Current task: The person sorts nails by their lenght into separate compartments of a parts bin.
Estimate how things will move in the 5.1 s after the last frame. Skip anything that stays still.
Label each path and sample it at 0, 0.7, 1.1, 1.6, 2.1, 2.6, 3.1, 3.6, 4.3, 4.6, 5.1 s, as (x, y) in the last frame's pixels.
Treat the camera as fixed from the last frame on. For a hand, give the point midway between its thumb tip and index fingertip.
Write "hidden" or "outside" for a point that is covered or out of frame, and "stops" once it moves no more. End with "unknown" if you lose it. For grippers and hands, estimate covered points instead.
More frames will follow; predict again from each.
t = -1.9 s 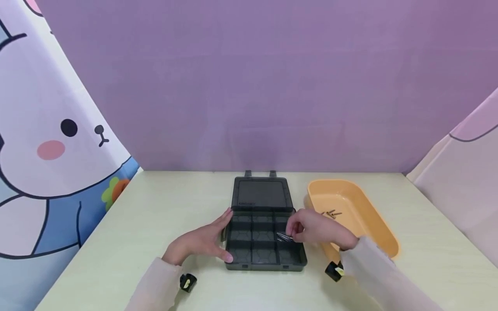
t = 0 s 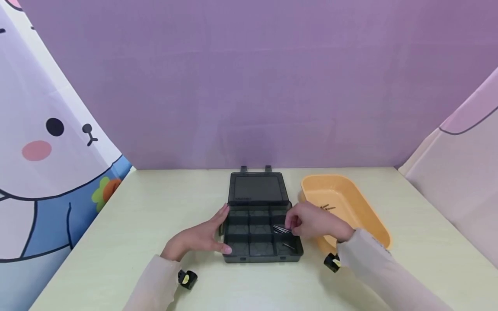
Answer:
right hand: (289, 231) (310, 212) (318, 205) (319, 206) (311, 212) (311, 215) (316, 214) (320, 211) stops

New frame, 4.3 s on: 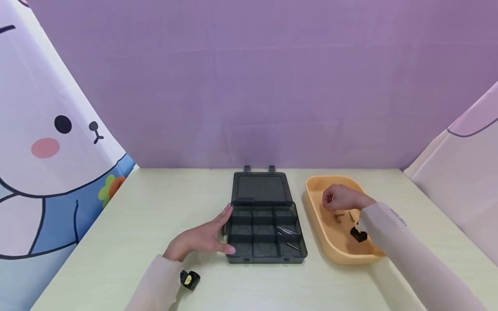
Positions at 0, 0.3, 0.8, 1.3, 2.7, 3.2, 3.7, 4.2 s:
short metal nail: (325, 207) (325, 207) (323, 208) (318, 212) (289, 231) (285, 237) (285, 237) (285, 250)
right hand: (325, 208) (325, 208) (322, 210) (320, 214) (289, 233) stops

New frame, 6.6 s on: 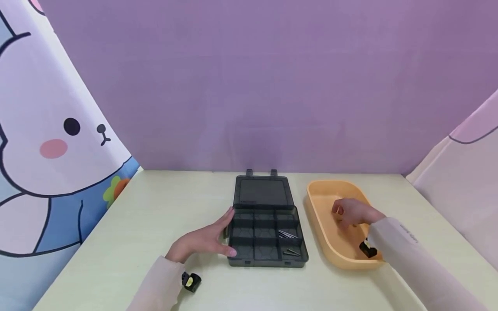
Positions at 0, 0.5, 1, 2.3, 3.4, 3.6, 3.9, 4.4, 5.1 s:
short metal nail: (335, 217) (332, 216) (329, 215) (323, 214) (322, 217) (323, 213) (324, 210) (326, 210) (325, 216)
short metal nail: (338, 222) (336, 218) (332, 218) (325, 216) (323, 219) (320, 222) stops
right hand: (337, 222) (337, 219) (332, 219) (327, 217) (325, 217) (324, 216) (327, 214) (328, 213) (326, 218)

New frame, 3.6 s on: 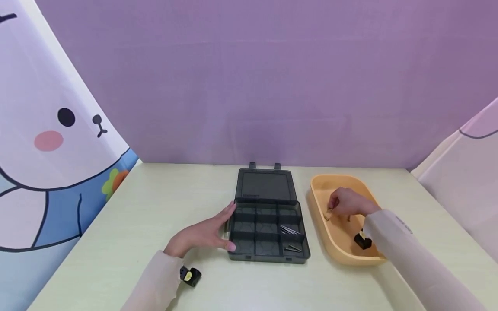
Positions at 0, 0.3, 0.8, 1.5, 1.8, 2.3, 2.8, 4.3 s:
short metal nail: (329, 209) (330, 206) (333, 206) (332, 212) (326, 216) (316, 218) (305, 227) (295, 245)
right hand: (330, 212) (334, 210) (335, 209) (334, 214) (327, 218) (318, 221) (308, 229) (304, 230)

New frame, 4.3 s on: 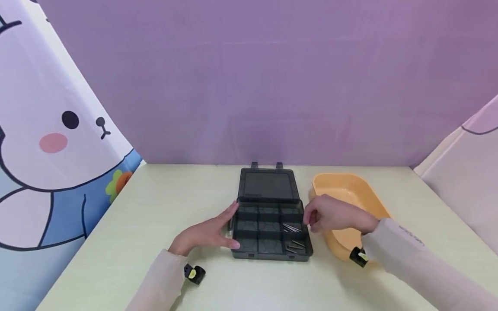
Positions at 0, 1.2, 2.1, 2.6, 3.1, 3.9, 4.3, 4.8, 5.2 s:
short metal nail: (351, 216) (351, 216) (351, 217) (345, 211) (341, 208) (340, 211) (341, 213) (343, 209) (340, 205)
right hand: (307, 229) (350, 215) (353, 219) (348, 214) (342, 210) (343, 215) (345, 218) (348, 212) (344, 209)

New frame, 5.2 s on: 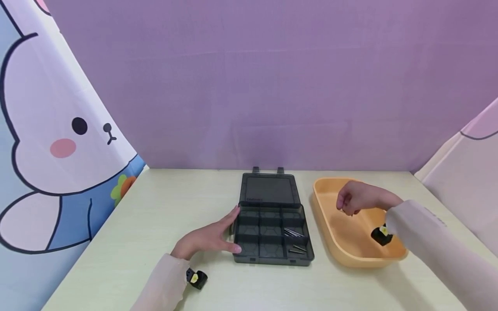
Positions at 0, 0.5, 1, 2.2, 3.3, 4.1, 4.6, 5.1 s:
short metal nail: (340, 209) (331, 212) (315, 220) (297, 242) (298, 248) stops
right hand: (344, 213) (334, 215) (318, 224) (298, 244) (319, 223) (329, 218) stops

